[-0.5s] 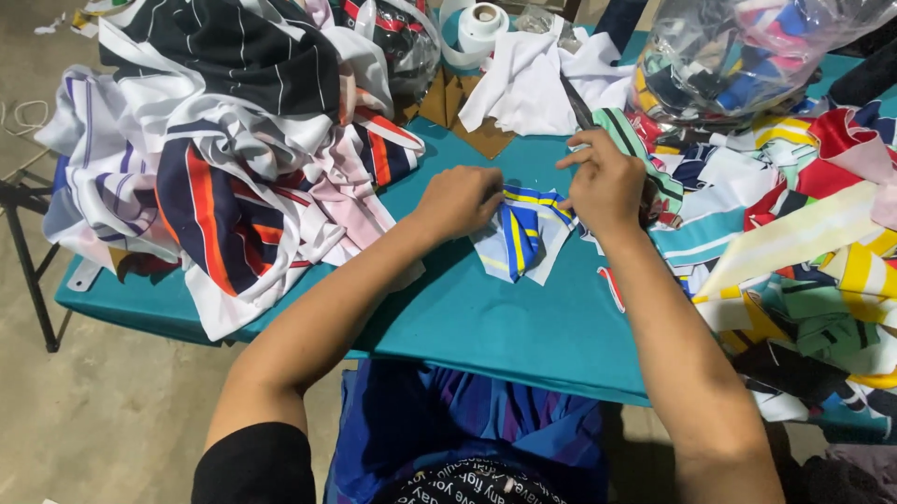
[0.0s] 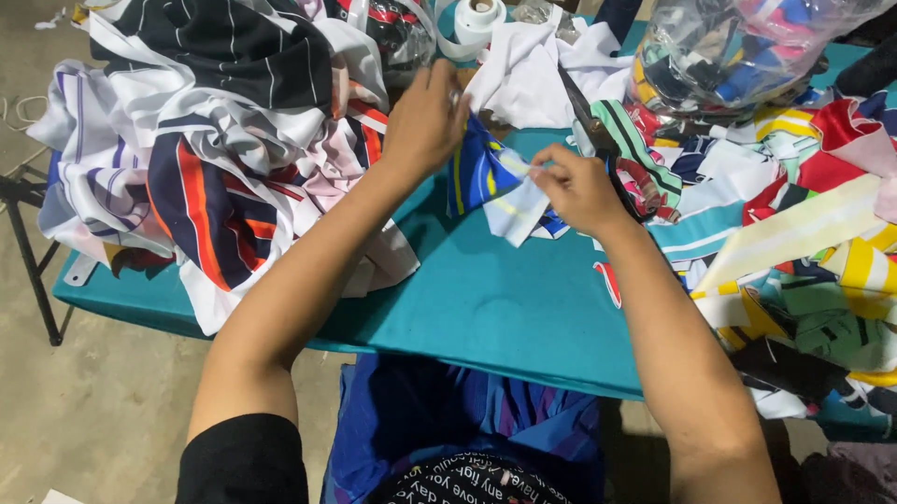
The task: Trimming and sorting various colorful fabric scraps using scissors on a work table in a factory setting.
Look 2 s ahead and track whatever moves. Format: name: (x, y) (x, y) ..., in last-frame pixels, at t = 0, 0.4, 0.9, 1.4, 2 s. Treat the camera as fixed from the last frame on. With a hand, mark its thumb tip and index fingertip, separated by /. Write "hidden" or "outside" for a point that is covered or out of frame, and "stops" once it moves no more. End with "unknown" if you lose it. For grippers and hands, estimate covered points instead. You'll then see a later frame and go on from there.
blue fabric scrap with yellow and white stripes: (498, 182) (528, 190) (519, 145) (516, 138) (504, 160)
left hand: (479, 104)/(459, 91) (481, 181)/(498, 178) (497, 176)/(476, 164) (479, 133)/(483, 92) (490, 136)/(506, 85)
right hand: (536, 172)/(536, 174) (578, 149)/(587, 141) (509, 188)/(507, 153) (552, 145)/(568, 153) (497, 217)/(499, 189)

